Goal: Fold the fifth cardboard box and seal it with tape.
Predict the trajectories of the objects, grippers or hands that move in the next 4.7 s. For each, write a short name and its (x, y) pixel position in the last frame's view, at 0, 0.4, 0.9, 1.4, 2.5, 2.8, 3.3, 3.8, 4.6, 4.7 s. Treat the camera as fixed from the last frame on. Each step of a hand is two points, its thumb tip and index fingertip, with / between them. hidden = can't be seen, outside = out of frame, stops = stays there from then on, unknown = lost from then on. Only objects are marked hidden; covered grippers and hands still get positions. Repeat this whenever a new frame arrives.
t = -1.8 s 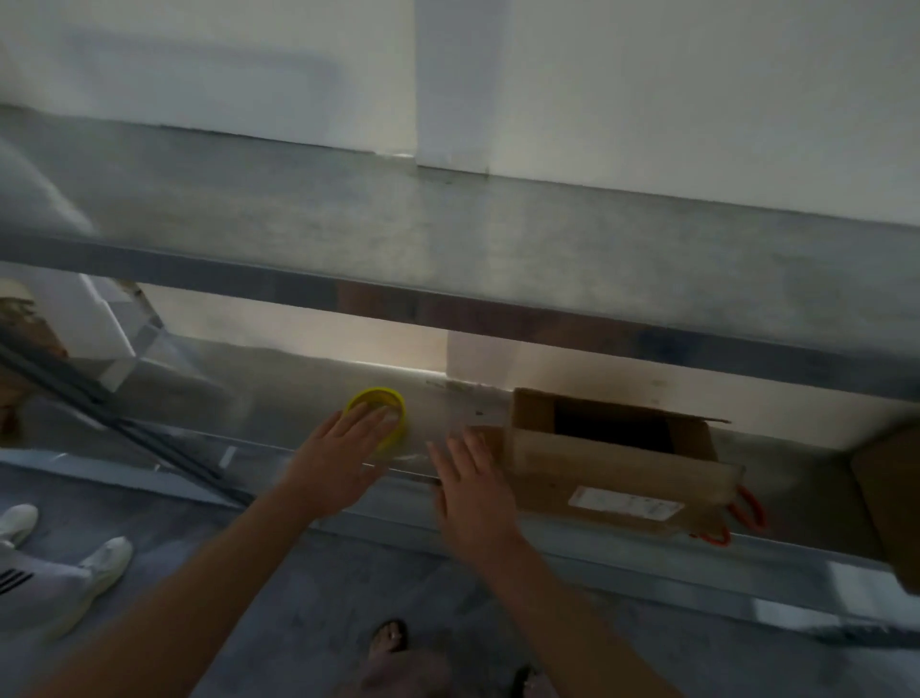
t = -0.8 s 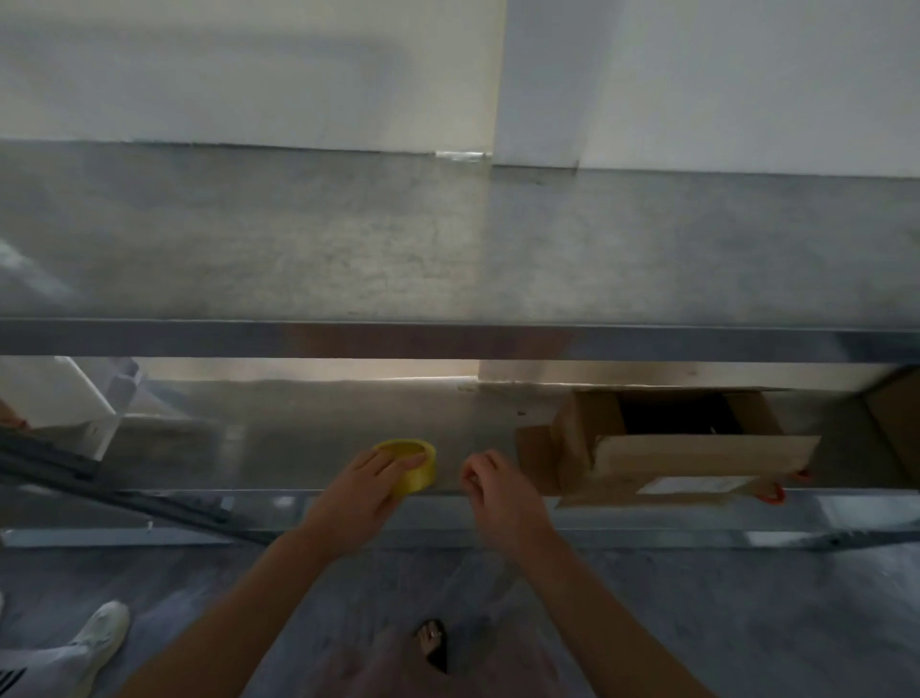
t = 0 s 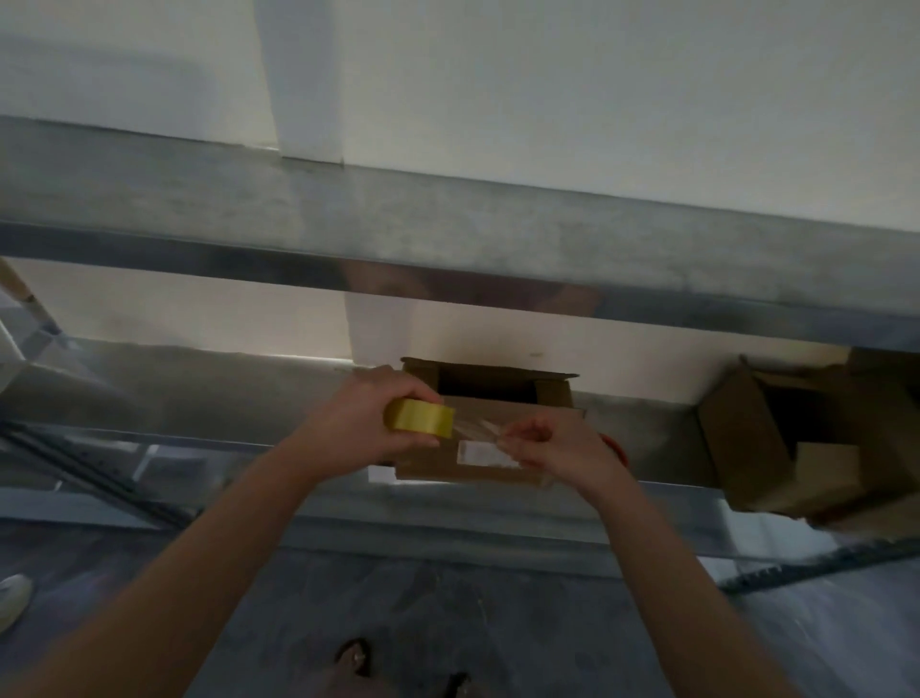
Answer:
yellow tape roll: (420, 419) (424, 399) (435, 381) (438, 386) (479, 378) (482, 377) (484, 376) (475, 371) (426, 370) (425, 374)
left hand: (435, 445)/(441, 402) (450, 419)/(450, 381) (453, 384)/(450, 359) (456, 395)/(449, 365) (497, 394)/(498, 370) (499, 394)/(501, 369) (501, 392)/(504, 369) (488, 378)/(489, 350) (441, 376)/(441, 347) (439, 373)/(434, 349)
right hand: (496, 439)/(497, 435) (538, 417)/(546, 415) (560, 386)/(563, 395) (550, 398)/(555, 404) (586, 405)/(589, 411) (575, 414)/(573, 415) (563, 415)/(574, 412) (544, 422)/(563, 386) (541, 420)/(554, 380) (541, 419)/(554, 377)

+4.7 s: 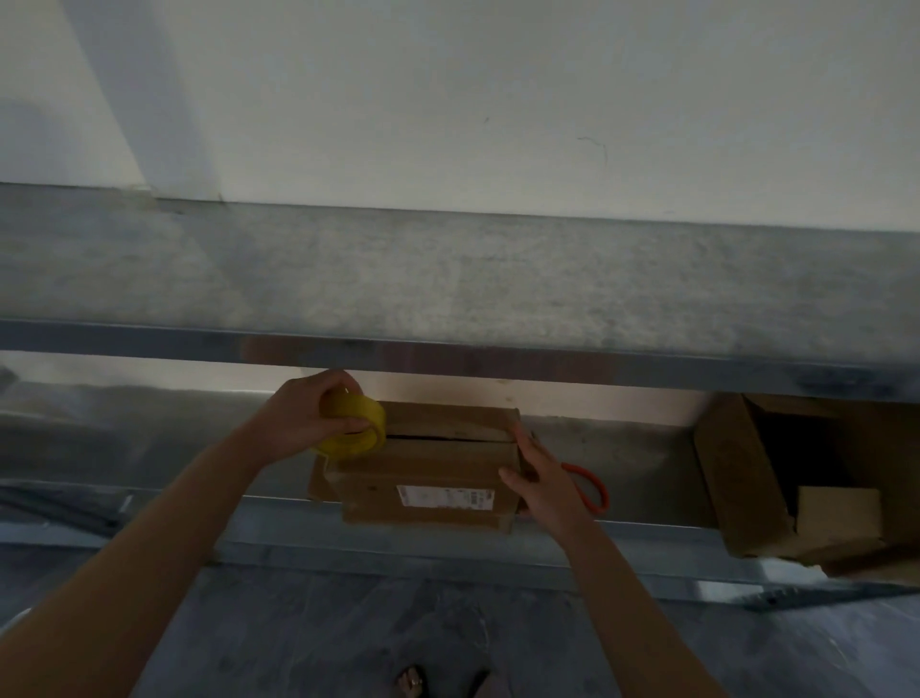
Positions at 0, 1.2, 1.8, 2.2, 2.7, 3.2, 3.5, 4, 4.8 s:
yellow tape roll: (352, 426) (285, 442) (284, 452) (278, 456) (297, 464) (288, 467) (279, 459) (263, 458) (260, 461)
red-handled scissors: (578, 482) (578, 482) (578, 482) (578, 482) (552, 494) (568, 478) (603, 487) (305, 566) (289, 523)
left hand: (368, 424)/(362, 397) (310, 442)/(313, 416) (301, 461)/(308, 429) (300, 451)/(307, 431) (313, 457)/(318, 438) (308, 465)/(309, 441) (301, 460)/(300, 438) (294, 456)/(296, 432) (288, 458)/(293, 436)
right hand: (495, 464)/(512, 415) (500, 463)/(510, 422) (500, 460)/(509, 419) (501, 463)/(512, 420) (561, 492)/(563, 464) (569, 494)/(584, 483) (604, 517)/(622, 502) (294, 582)/(333, 555) (275, 509)/(289, 520)

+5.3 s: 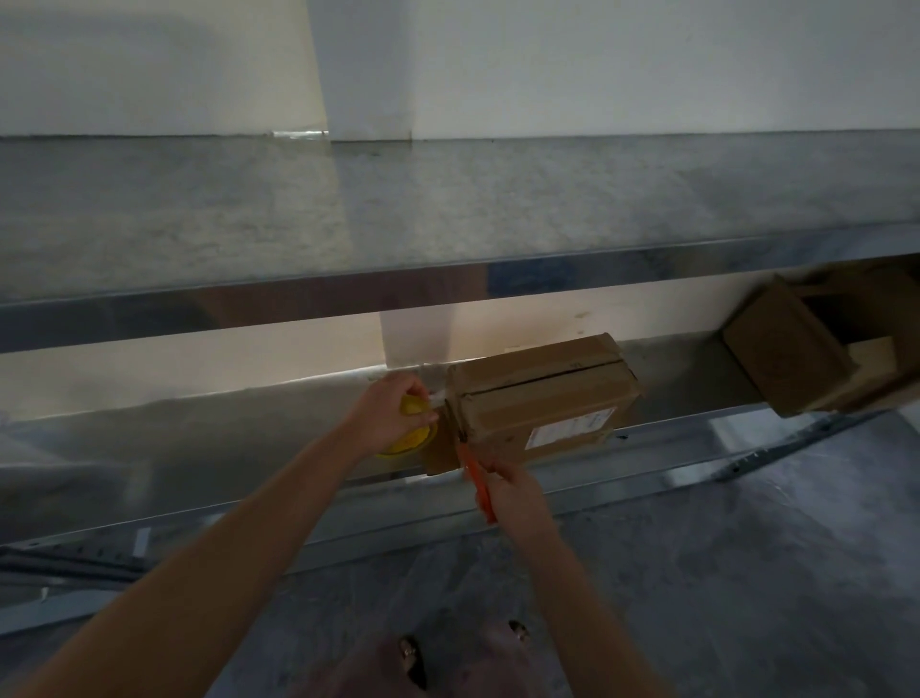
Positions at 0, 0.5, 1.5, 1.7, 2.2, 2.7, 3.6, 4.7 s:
yellow tape roll: (407, 426) (408, 421) (402, 438) (400, 431) (398, 436) (400, 425) (333, 442) (294, 455)
red-handled scissors: (471, 468) (520, 486) (638, 391) (652, 386) (658, 397) stops
left hand: (436, 415)/(426, 398) (438, 412)/(429, 396) (439, 422)/(428, 406) (439, 419)/(429, 400) (434, 416)/(420, 401) (419, 421)/(412, 403) (357, 450)/(345, 430) (283, 485)/(311, 434)
right hand: (473, 459)/(465, 481) (516, 488)/(531, 465) (656, 398)/(666, 394) (665, 403)/(665, 381) (443, 404)/(447, 382) (448, 406)/(446, 387) (376, 431)/(388, 403) (362, 455)/(360, 458)

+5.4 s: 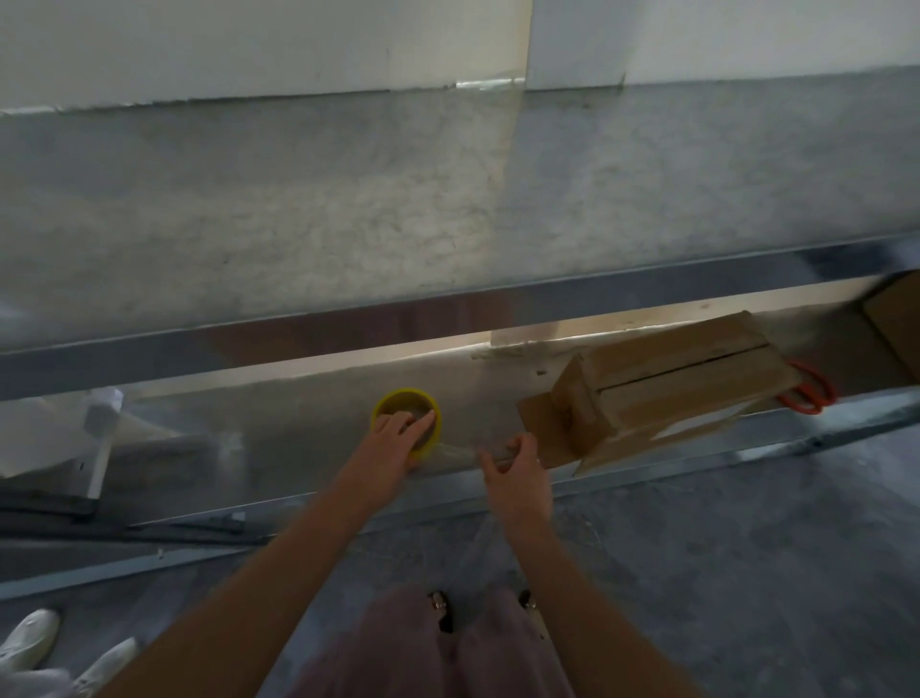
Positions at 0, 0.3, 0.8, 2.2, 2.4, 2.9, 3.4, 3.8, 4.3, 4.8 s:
cardboard box with white label: (671, 389) (671, 389) (655, 390) (631, 393) (653, 395) (643, 411) (657, 400) (644, 399) (650, 420) (655, 421)
left hand: (415, 454)/(431, 403) (467, 451)/(456, 404) (671, 404)/(635, 353) (618, 458)/(579, 411) (697, 464)/(621, 394) (695, 498)/(645, 418) (719, 477)/(659, 391) (693, 477)/(659, 393) (722, 525)/(662, 419) (725, 543)/(658, 431)
right hand: (482, 450)/(504, 448) (507, 461)/(511, 441) (724, 382)/(715, 339) (654, 471)/(687, 381) (698, 500)/(727, 379) (720, 508)/(702, 387) (748, 485)/(723, 373) (726, 486)/(708, 373) (758, 529)/(736, 405) (774, 522)/(760, 414)

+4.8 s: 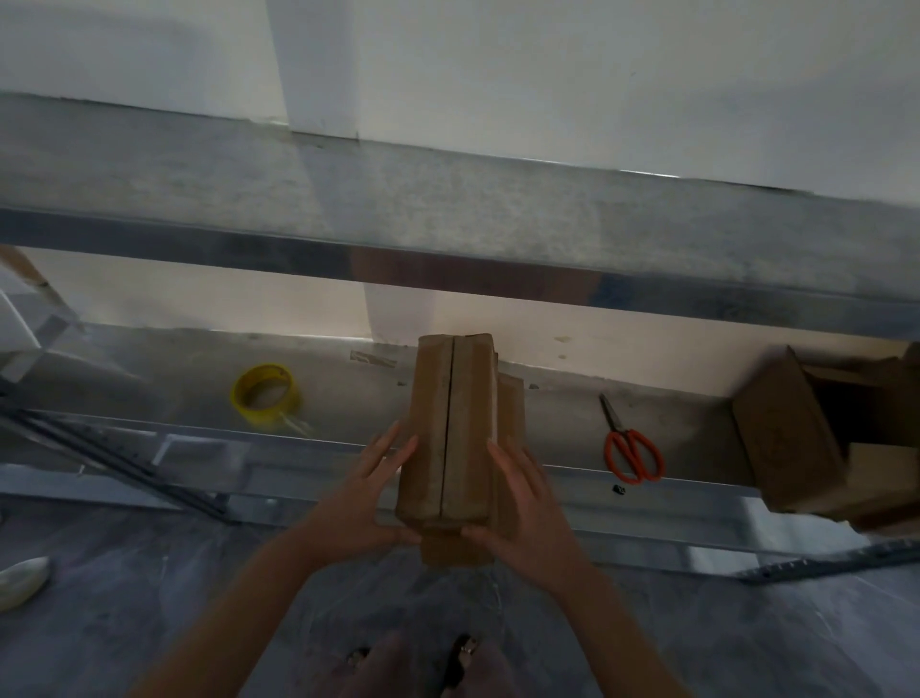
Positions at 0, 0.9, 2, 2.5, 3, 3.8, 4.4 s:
yellow tape roll: (264, 394) (266, 394) (219, 509) (282, 582) (306, 554) (340, 532) (356, 529)
left hand: (426, 536)/(412, 429) (228, 448)/(249, 413) (204, 526)/(232, 493) (300, 619)/(310, 559) (324, 564)/(319, 530) (360, 542)/(359, 506) (377, 536)/(379, 505)
right hand: (459, 523)/(495, 435) (295, 430)/(309, 414) (294, 543)/(295, 526) (413, 583)/(416, 582) (460, 553)/(464, 560) (507, 522)/(507, 521) (505, 513)/(504, 511)

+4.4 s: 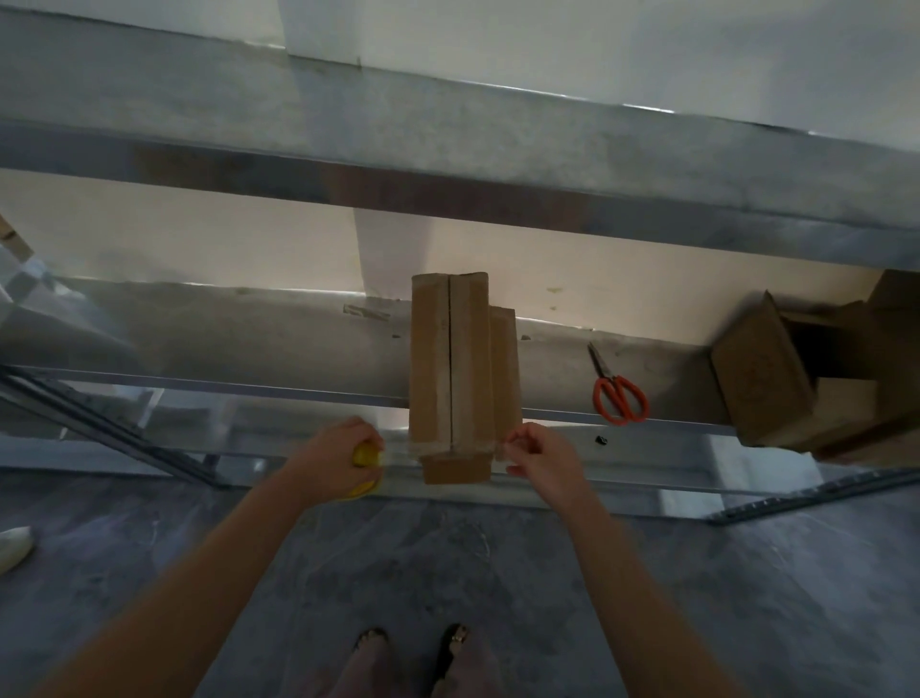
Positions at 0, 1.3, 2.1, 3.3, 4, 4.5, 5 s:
yellow tape roll: (359, 468) (372, 435) (360, 417) (365, 439) (356, 441) stops
cardboard box with white label: (459, 374) (469, 354) (455, 354) (456, 372) stops
red-handled scissors: (615, 391) (615, 391) (615, 391) (610, 388) (510, 534) (387, 557) (384, 531)
left hand: (382, 472)/(382, 444) (391, 445)/(398, 395) (377, 421)/(380, 409) (384, 444)/(398, 396) (378, 440)/(398, 390) (379, 443)/(395, 402) (377, 428)/(401, 395)
right hand: (504, 448)/(503, 444) (478, 407)/(505, 376) (456, 409)/(482, 368) (618, 398)/(629, 399) (499, 562)/(512, 543) (384, 583)/(390, 584) (390, 549)/(380, 549)

